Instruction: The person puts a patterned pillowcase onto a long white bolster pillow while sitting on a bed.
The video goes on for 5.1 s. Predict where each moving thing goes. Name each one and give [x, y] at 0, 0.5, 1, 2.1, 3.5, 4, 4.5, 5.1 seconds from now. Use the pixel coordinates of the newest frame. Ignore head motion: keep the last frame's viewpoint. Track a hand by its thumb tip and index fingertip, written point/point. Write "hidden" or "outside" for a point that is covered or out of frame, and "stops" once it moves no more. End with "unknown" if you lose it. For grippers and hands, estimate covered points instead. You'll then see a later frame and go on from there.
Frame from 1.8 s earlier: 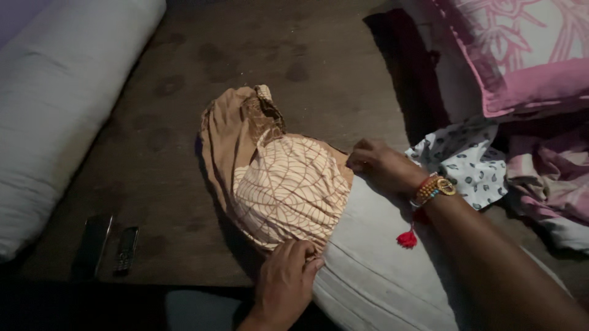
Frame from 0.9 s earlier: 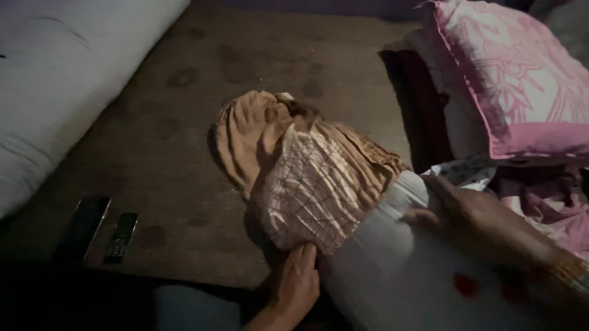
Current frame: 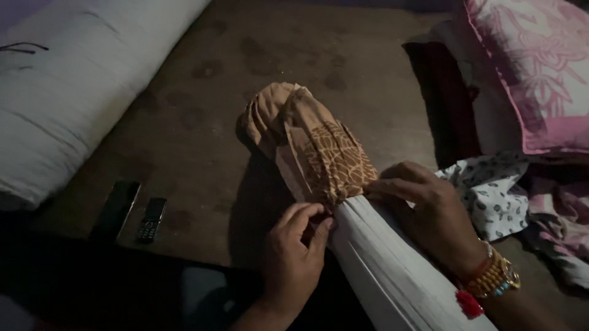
brown leaf-patterned pillowcase: [315, 152] [326, 174] [323, 171] [318, 135] [319, 139] [326, 141] [326, 142] [333, 135]
long white pillow: [388, 260] [413, 289] [410, 285] [387, 250] [400, 251] [405, 252] [407, 251] [419, 242]
left hand: [328, 219]/[319, 206] [359, 256]/[349, 255] [345, 235]/[357, 232] [344, 191]/[335, 181] [346, 215]/[359, 191] [347, 216]/[362, 193] [351, 216]/[366, 189] [340, 206]/[335, 179]
right hand: [376, 201]/[366, 186] [409, 252]/[397, 240] [409, 227]/[388, 200] [372, 168]/[368, 161] [395, 160]/[393, 155] [415, 174]/[411, 170] [418, 163]/[413, 161] [438, 156]/[425, 130]

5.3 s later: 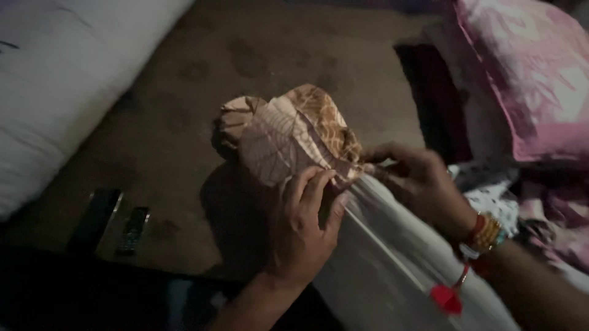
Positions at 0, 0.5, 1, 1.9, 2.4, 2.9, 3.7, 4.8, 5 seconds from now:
brown leaf-patterned pillowcase: [294, 138] [260, 157] [316, 156] [315, 157] [307, 143] [312, 148] [315, 146] [319, 157] [327, 161]
long white pillow: [391, 253] [333, 252] [400, 250] [377, 252] [379, 241] [391, 261] [399, 264] [399, 266] [412, 266]
left hand: [342, 197]/[328, 172] [275, 211]/[236, 196] [356, 235]/[349, 210] [264, 84]/[267, 91] [253, 142]/[243, 130] [318, 230]/[312, 223] [329, 235]/[329, 221] [324, 257]/[295, 236] [345, 267]/[321, 235]
right hand: [372, 172]/[363, 160] [332, 266]/[329, 189] [433, 196]/[434, 187] [390, 190]/[390, 187] [387, 182]/[388, 170] [392, 180]/[389, 175] [407, 183]/[403, 178] [410, 178]/[406, 172] [423, 187]/[422, 171]

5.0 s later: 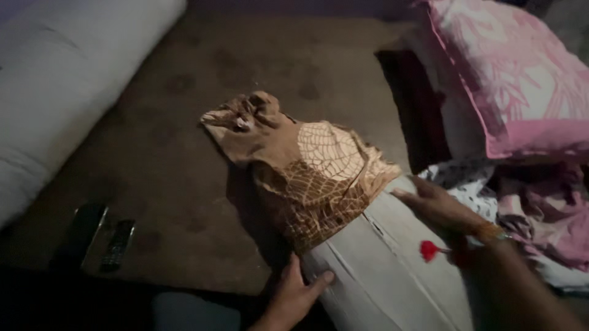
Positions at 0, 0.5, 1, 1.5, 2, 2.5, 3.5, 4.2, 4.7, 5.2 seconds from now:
brown leaf-patterned pillowcase: [306, 170] [336, 151] [319, 152] [327, 142] [318, 159] [322, 159] [323, 161] [325, 162] [330, 157] [332, 168]
long white pillow: [391, 267] [389, 251] [382, 263] [390, 259] [373, 273] [380, 272] [385, 268] [397, 266] [401, 267] [407, 274]
left hand: [328, 273]/[304, 243] [307, 238]/[312, 234] [298, 222]/[292, 214] [289, 214]/[289, 210] [307, 241]/[306, 229] [316, 230]/[315, 227] [302, 240]/[308, 225] [291, 244]/[289, 236] [280, 226]/[286, 229] [291, 274]/[291, 245]
right hand: [397, 191]/[396, 174] [311, 252]/[294, 223] [337, 203]/[325, 196] [335, 199]/[324, 193] [381, 189]/[376, 184] [392, 188]/[389, 185] [408, 184]/[407, 180] [332, 239]/[317, 233] [310, 239]/[301, 229] [329, 242]/[317, 235]

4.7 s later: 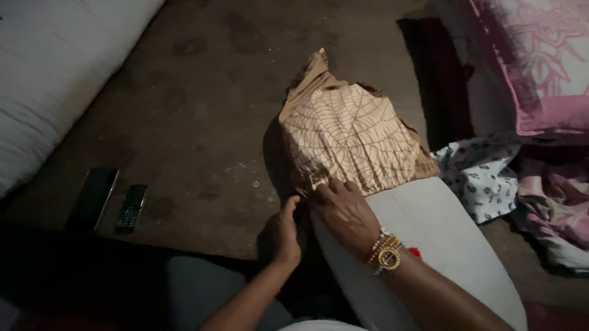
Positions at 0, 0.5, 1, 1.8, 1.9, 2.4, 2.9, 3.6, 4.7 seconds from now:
brown leaf-patterned pillowcase: [350, 133] [351, 144] [343, 145] [321, 116] [307, 123] [295, 133] [299, 137] [282, 140] [282, 132]
long white pillow: [414, 246] [420, 254] [408, 252] [394, 247] [385, 247] [379, 251] [386, 257] [381, 266] [374, 251]
left hand: [293, 200]/[299, 203] [302, 247]/[303, 219] [343, 229]/[311, 211] [352, 177]/[344, 165] [335, 185]/[330, 172] [327, 197]/[323, 189] [339, 209]/[336, 205] [332, 225]/[327, 221] [295, 211]/[297, 193]
right hand: [325, 214]/[316, 204] [344, 217]/[333, 210] [428, 196]/[429, 180] [414, 177]/[403, 168] [398, 174]/[391, 166] [361, 167]/[360, 155] [383, 195]/[376, 187] [370, 204]/[368, 198] [352, 161]/[356, 174]

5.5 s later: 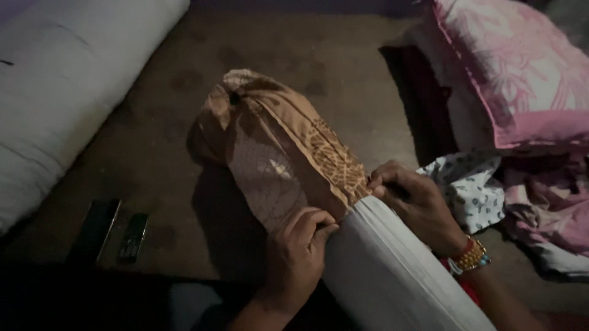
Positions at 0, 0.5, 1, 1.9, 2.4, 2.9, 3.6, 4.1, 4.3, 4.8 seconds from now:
brown leaf-patterned pillowcase: [285, 149] [306, 152] [296, 153] [331, 143] [328, 140] [326, 146] [330, 150] [293, 136] [292, 135] [288, 151]
long white pillow: [382, 262] [394, 269] [400, 273] [414, 246] [385, 258] [383, 267] [394, 267] [381, 251] [379, 253] [376, 260]
left hand: [335, 227]/[325, 220] [348, 234]/[336, 227] [352, 241]/[352, 237] [299, 246]/[292, 219] [358, 205]/[357, 195] [354, 204]/[356, 198] [330, 227]/[335, 218] [335, 190]/[329, 180] [338, 178]/[332, 169] [356, 186]/[356, 191]
right hand: [373, 192]/[370, 190] [394, 205]/[397, 203] [398, 209]/[400, 206] [315, 260]/[301, 239] [389, 186]/[385, 175] [387, 186]/[387, 185] [411, 192]/[414, 175] [372, 175]/[356, 149] [370, 168]/[364, 157] [372, 183]/[366, 164]

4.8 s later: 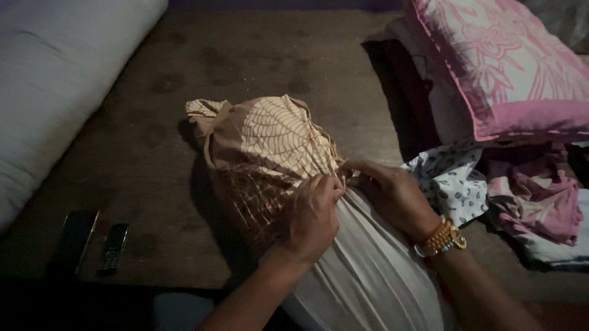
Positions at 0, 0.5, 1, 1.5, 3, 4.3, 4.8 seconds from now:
brown leaf-patterned pillowcase: [267, 156] [267, 160] [272, 160] [282, 167] [292, 141] [300, 142] [304, 145]
long white pillow: [359, 262] [357, 264] [355, 265] [351, 283] [337, 253] [346, 259] [342, 261]
left hand: [337, 189]/[337, 194] [351, 211]/[344, 194] [341, 207]/[341, 197] [292, 242]/[300, 233] [342, 207]/[338, 192] [310, 216]/[301, 203] [295, 218]/[266, 197]
right hand: [352, 185]/[346, 165] [363, 178]/[360, 175] [367, 201]/[366, 189] [352, 213]/[349, 201] [415, 270]/[413, 264] [374, 200]/[377, 195] [385, 217]/[385, 210]

